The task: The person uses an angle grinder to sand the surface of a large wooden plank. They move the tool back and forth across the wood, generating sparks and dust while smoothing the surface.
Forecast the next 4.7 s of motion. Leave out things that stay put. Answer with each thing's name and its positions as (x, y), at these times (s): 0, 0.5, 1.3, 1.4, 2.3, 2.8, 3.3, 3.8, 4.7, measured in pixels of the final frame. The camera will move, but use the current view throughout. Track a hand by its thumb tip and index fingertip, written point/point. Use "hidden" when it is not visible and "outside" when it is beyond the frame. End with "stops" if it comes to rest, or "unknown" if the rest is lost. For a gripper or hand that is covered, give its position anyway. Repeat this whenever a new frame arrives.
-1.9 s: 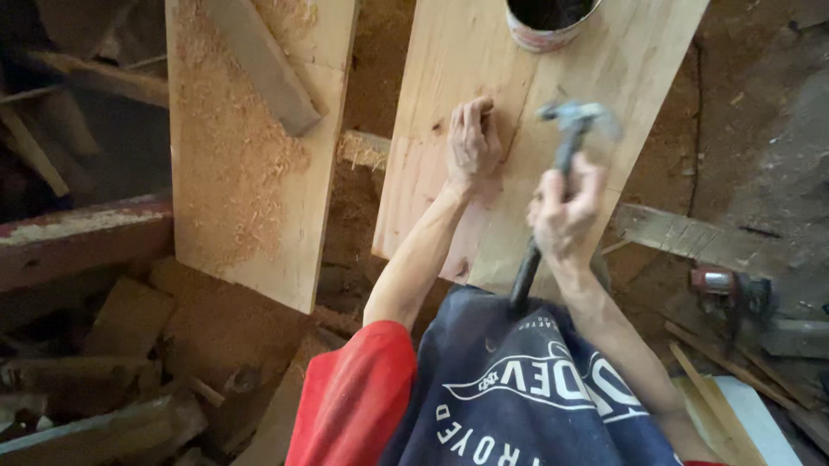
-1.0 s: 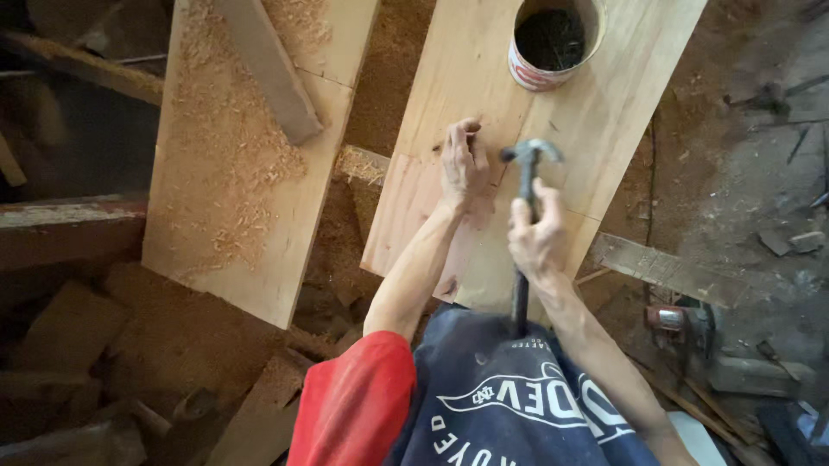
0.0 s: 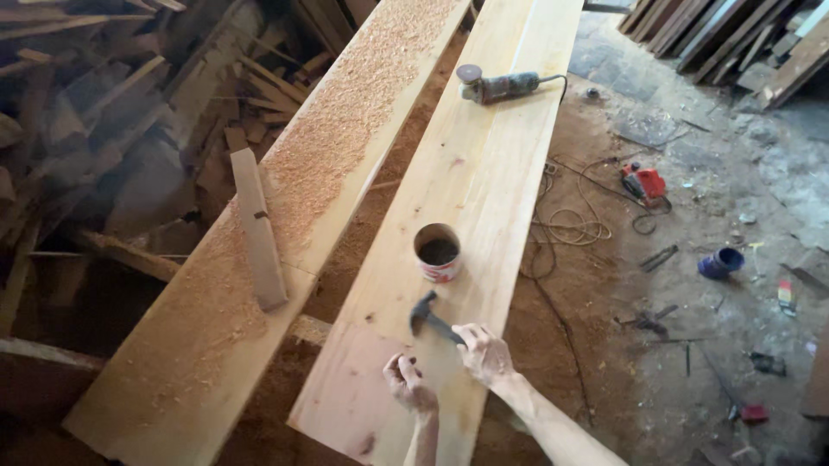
claw hammer with dark handle: (451, 334) (474, 356) (558, 280) (545, 268) (357, 146) (368, 152) hidden hidden hidden
red and white tin can: (438, 252) (438, 252) (438, 252) (438, 252) (369, 176) (337, 158) hidden hidden hidden
red and grey angle grinder: (499, 87) (499, 87) (499, 87) (499, 87) (499, 87) (501, 83) (493, 137) (468, 236) (438, 331)
left hand: (407, 353)/(397, 352) (512, 359)/(489, 361) (505, 289)/(481, 295) (479, 271)/(451, 287) (378, 183)/(351, 184) (330, 159)/(334, 168) (536, 132)/(506, 144) (536, 218)/(495, 256) (475, 310)/(464, 333)
right hand: (460, 345)/(456, 328) (538, 380)/(531, 373) (604, 327)/(596, 314) (589, 306)/(582, 291) (396, 135)/(390, 121) (497, 97)/(486, 71) (500, 131)/(485, 141) (470, 235)/(480, 232) (447, 348)/(428, 341)

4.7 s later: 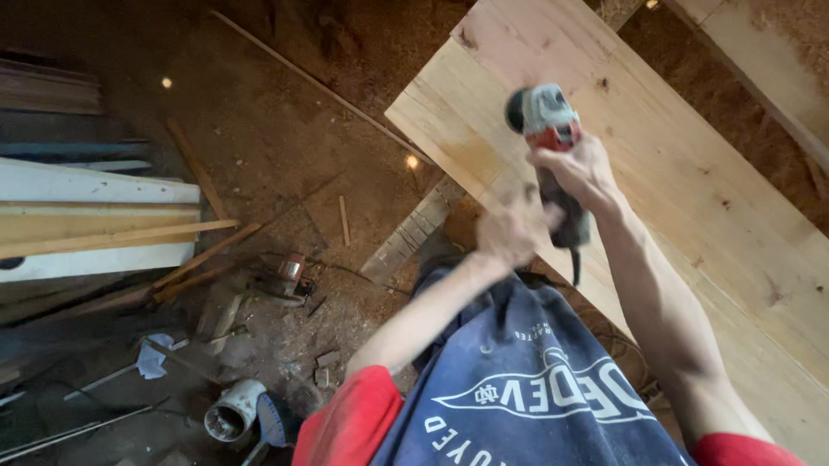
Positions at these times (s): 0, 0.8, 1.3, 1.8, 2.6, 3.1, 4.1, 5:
red and grey angle grinder: (554, 158) (519, 116) (478, 65) (492, 51) (559, 130) (612, 109) (622, 76) (614, 126)
left hand: (556, 213)/(533, 192) (429, 122)/(416, 103) (424, 99)/(408, 78) (426, 98)/(409, 78) (455, 106)/(438, 69) (484, 105)/(471, 65) stops
right hand: (534, 157)/(548, 142) (508, 117)/(513, 108) (469, 73)/(481, 70) (476, 60)/(487, 56) (537, 141)/(549, 133) (585, 122)/(600, 110) (602, 84)/(618, 71) (577, 145)/(582, 125)

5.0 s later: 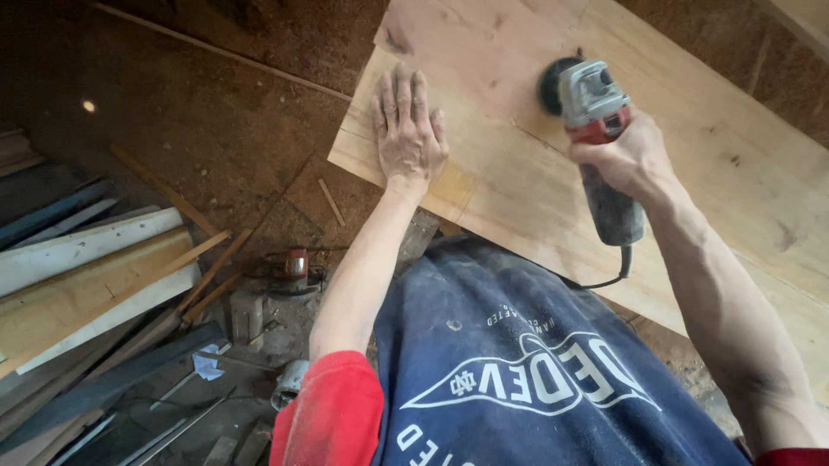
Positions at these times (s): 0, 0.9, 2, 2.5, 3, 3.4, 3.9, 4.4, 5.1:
red and grey angle grinder: (600, 145) outside (638, 90) outside outside (533, 8) (585, 77) (585, 136) (615, 87)
left hand: (437, 113)/(415, 72) (470, 115)/(436, 63) (471, 112)/(444, 58) (476, 109)/(451, 60) (477, 112)/(451, 63) (478, 114)/(451, 68) (468, 103)/(447, 57) stops
right hand: (559, 160)/(561, 126) outside (615, 76)/(627, 57) outside outside (506, 6)/outside (556, 91)/(566, 71) (552, 149)/(564, 119) (588, 99)/(603, 70)

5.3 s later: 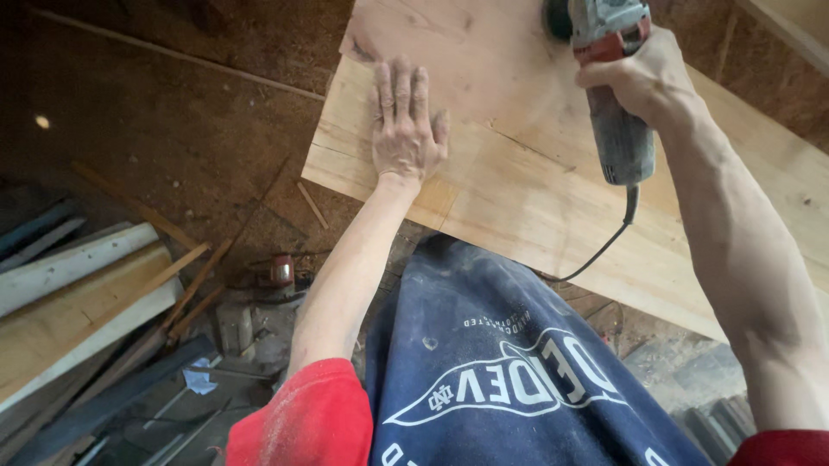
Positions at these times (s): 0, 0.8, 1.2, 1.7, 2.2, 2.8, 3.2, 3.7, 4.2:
red and grey angle grinder: (613, 75) (560, 193) (567, 215) (510, 190) (628, 242) (467, 239) (525, 189) (595, 78) (616, 92)
left hand: (442, 112)/(417, 66) (583, 189)/(595, 159) (604, 227)/(619, 204) (542, 184)/(552, 159) (660, 252)/(675, 235) (482, 243)/(485, 216) (538, 183)/(546, 161) (628, 46)/(635, 29) (650, 53)/(656, 44)
right hand: (579, 84)/(598, 56) (544, 191)/(552, 166) (554, 219)/(562, 194) (491, 185)/(504, 161) (611, 236)/(628, 206) (463, 245)/(469, 224) (522, 206)/(519, 178) (579, 79)/(585, 44) (599, 83)/(599, 52)

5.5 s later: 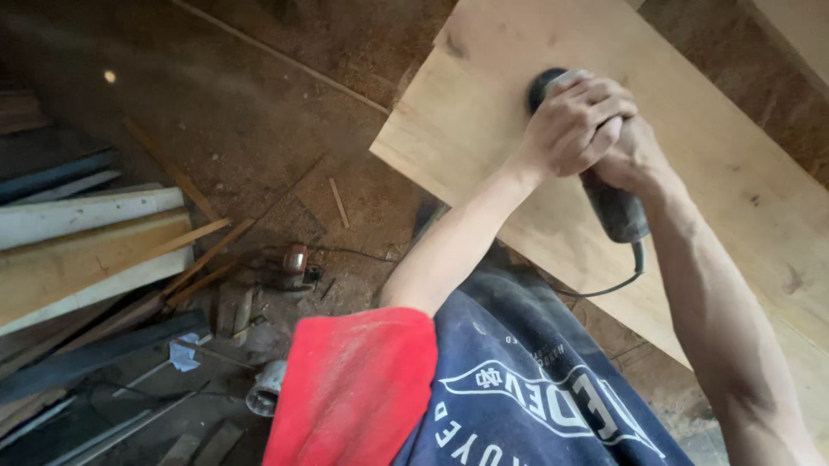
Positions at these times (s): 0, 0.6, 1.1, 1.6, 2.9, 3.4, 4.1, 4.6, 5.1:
red and grey angle grinder: (593, 149) (461, 153) (557, 51) (471, 171) (571, 308) (480, 253) (627, 389) (576, 294) (659, 301)
left hand: (616, 122)/(627, 111) (457, 127)/(470, 112) outside (488, 152)/(496, 146) (605, 310)/(614, 302) (510, 235)/(514, 232) (672, 407)/(676, 402) (610, 296)/(617, 292) (589, 211)/(604, 170)
right hand: (574, 139)/(581, 113) (443, 148)/(447, 123) (544, 26)/(552, 6) (463, 183)/(473, 167) (554, 307)/(570, 284) (472, 245)/(496, 218) (613, 377)/(623, 371) (568, 280)/(578, 267) (645, 293)/(660, 283)

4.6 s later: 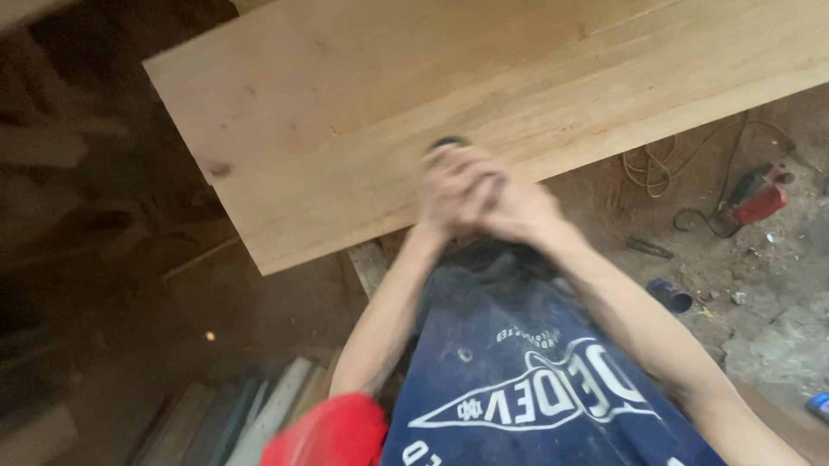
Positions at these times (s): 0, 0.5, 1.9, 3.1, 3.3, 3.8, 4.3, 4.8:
red and grey angle grinder: (479, 207) (562, 126) (415, 91) (428, 118) (410, 124) (381, 128) (350, 131) (361, 23)
left hand: (492, 186)/(498, 175) (422, 138)/(390, 106) (349, 167)/(308, 157) (356, 164)/(309, 150) (354, 165)/(312, 150) (355, 165)/(311, 152) (356, 169)/(312, 155) (361, 167)/(318, 150)
right hand: (464, 204)/(476, 177) (536, 138)/(552, 108) (396, 107)/(394, 79) (408, 147)/(410, 113) (392, 149)/(390, 113) (368, 149)/(367, 119) (338, 149)/(335, 113) (338, 43)/(343, 18)

